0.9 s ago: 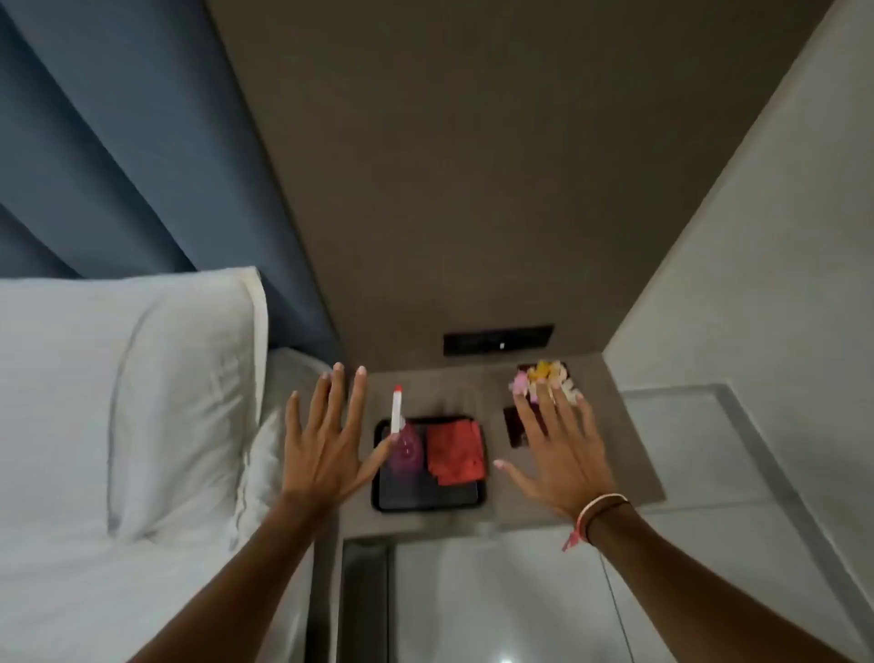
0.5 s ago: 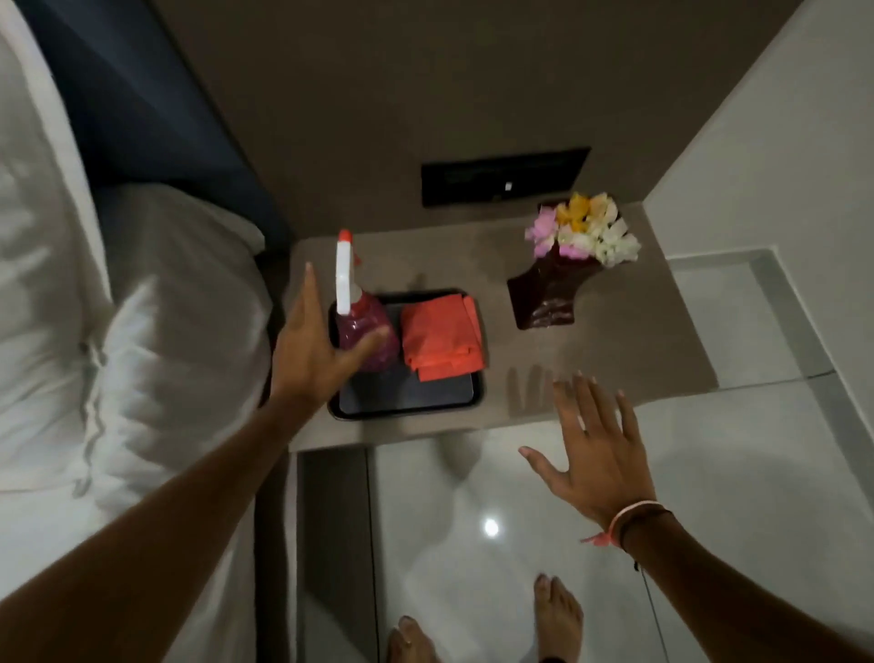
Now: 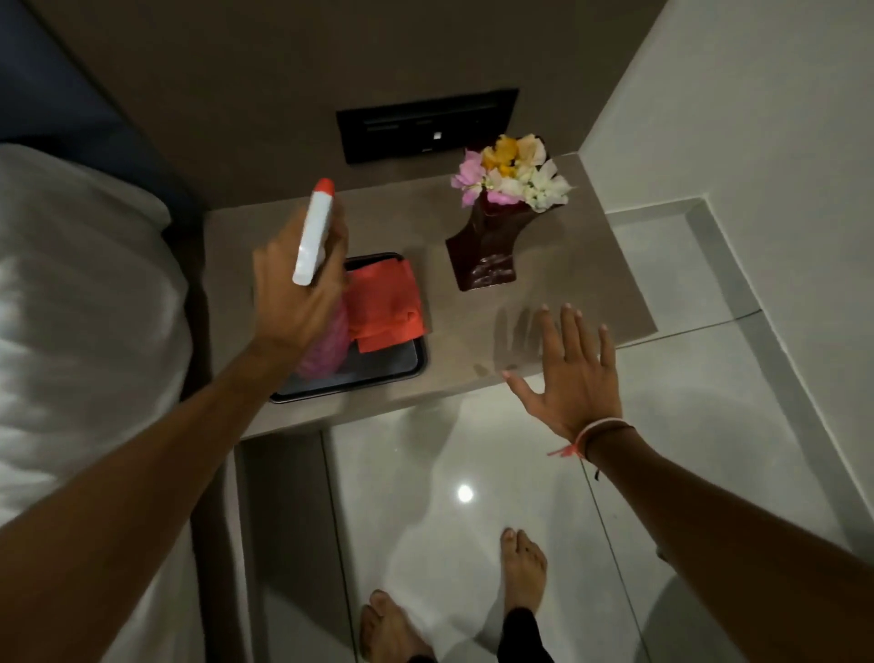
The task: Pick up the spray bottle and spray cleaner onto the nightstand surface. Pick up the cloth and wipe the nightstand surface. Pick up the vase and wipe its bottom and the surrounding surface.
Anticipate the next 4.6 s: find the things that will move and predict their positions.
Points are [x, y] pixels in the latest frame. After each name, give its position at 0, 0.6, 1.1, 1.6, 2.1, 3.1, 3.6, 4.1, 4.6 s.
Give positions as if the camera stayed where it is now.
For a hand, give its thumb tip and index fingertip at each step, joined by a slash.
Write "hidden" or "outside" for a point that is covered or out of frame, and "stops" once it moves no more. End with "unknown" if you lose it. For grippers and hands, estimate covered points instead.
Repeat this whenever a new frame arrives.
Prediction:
pink spray bottle: [321, 308] [480, 441] [424, 430] [264, 301] [268, 297] [339, 275] stops
red folded cloth: [384, 303] [384, 303] [384, 303] [384, 303] [379, 304] [568, 345] [567, 304] [505, 212] [488, 277]
dark red vase with flowers: [494, 223] [494, 223] [494, 223] [494, 223] [494, 223] [494, 223] [494, 223] [496, 167] [494, 183]
left hand: [335, 231]/[331, 220] [506, 337]/[490, 366] [433, 322]/[423, 344] [232, 206]/[246, 229] [253, 217]/[238, 205] [519, 310]/[487, 243] [535, 221]/[534, 146] [509, 152]/[515, 102] [510, 152]/[519, 103]
right hand: [506, 372]/[551, 315] [564, 373]/[606, 308] [529, 383]/[566, 316] [408, 327]/[438, 295] [385, 311]/[413, 310] [561, 356]/[550, 340] [549, 318]/[559, 303] [502, 250]/[512, 198] [490, 298]/[501, 266]

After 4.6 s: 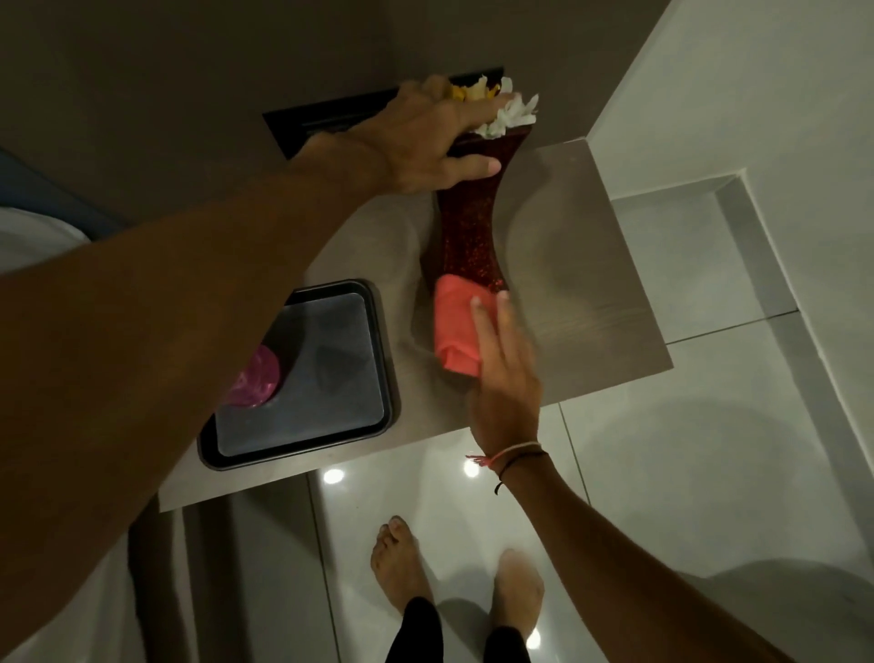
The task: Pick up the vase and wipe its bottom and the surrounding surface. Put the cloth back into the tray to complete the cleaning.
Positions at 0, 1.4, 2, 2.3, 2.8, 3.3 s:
red folded cloth: [464, 323] [482, 315] [460, 350] [507, 351] [568, 409] [430, 418]
dark red vase with flowers: [474, 198] [472, 197] [472, 219] [468, 233] [491, 273] [479, 273]
left hand: [489, 167]/[502, 96] [489, 164]/[499, 91] [495, 184]/[512, 109] [497, 215]/[519, 133] [523, 284]/[531, 195] [403, 414]/[408, 410]
right hand: [467, 349]/[483, 305] [493, 343]/[506, 295] [435, 382]/[442, 330] [510, 372]/[519, 335] [578, 414]/[569, 390] [441, 414]/[433, 389]

